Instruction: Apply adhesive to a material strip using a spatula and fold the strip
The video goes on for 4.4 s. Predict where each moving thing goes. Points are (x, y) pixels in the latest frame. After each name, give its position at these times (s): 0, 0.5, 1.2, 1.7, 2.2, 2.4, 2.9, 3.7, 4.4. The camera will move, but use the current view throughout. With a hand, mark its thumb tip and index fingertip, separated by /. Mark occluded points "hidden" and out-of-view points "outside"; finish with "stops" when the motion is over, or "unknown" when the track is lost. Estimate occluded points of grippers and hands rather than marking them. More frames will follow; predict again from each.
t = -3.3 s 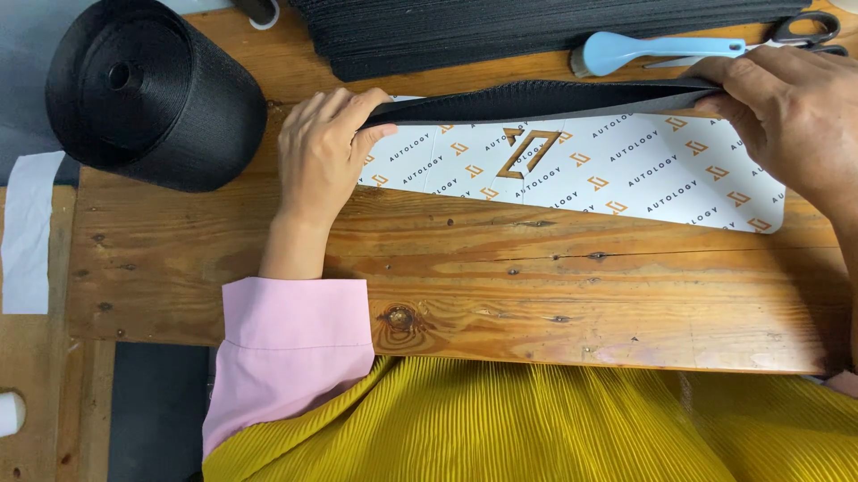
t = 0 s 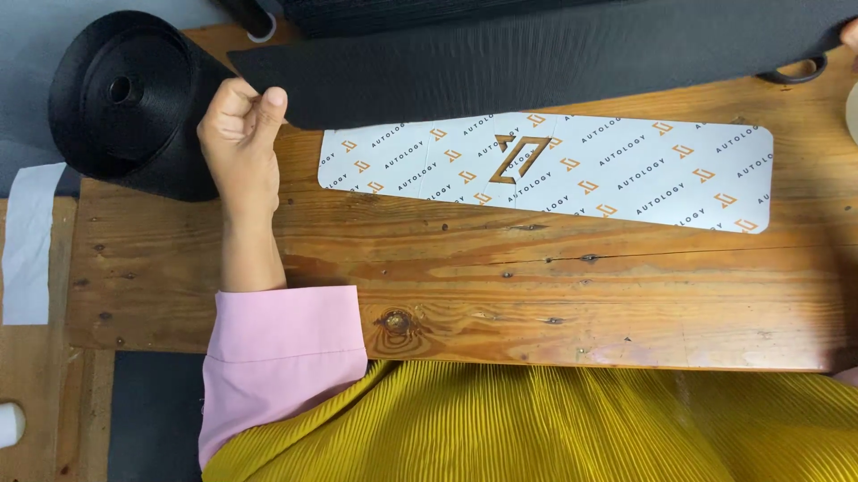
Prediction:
black fabric strip: (543, 64) (556, 73) (563, 102) (570, 104) (567, 93) (557, 103) (549, 127) (541, 135) (548, 142)
white Autology printed template sheet: (550, 163) (550, 163) (550, 163) (550, 163) (550, 163) (550, 163) (550, 163) (566, 170) (545, 150)
left hand: (277, 91)/(271, 98) (286, 101)/(267, 85) (317, 143)/(310, 107) (404, 197)/(391, 87) (395, 152)/(393, 97) (389, 142)/(392, 100) (396, 145)/(401, 122) (445, 183)/(450, 83) (471, 167)/(464, 124)

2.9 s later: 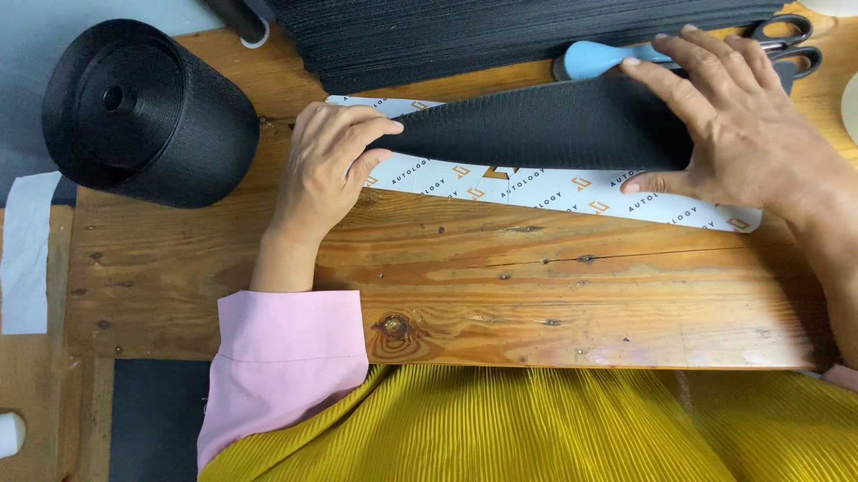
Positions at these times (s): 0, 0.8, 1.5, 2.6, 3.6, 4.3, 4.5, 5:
white Autology printed template sheet: (542, 179) (559, 171) (538, 151) stops
left hand: (390, 149)/(395, 125) (441, 185)/(443, 86) (467, 169)/(459, 126) (466, 147)/(461, 132) (408, 145)/(409, 118) (372, 141)/(366, 127) (369, 137)/(362, 126) (384, 159)/(377, 103)
right hand: (633, 194)/(634, 60) (623, 153)/(640, 101) (589, 156)/(617, 112) (605, 128)/(606, 111) (618, 114)/(617, 90) (622, 115)/(629, 96) (623, 115)/(634, 100) (628, 113)/(639, 98)

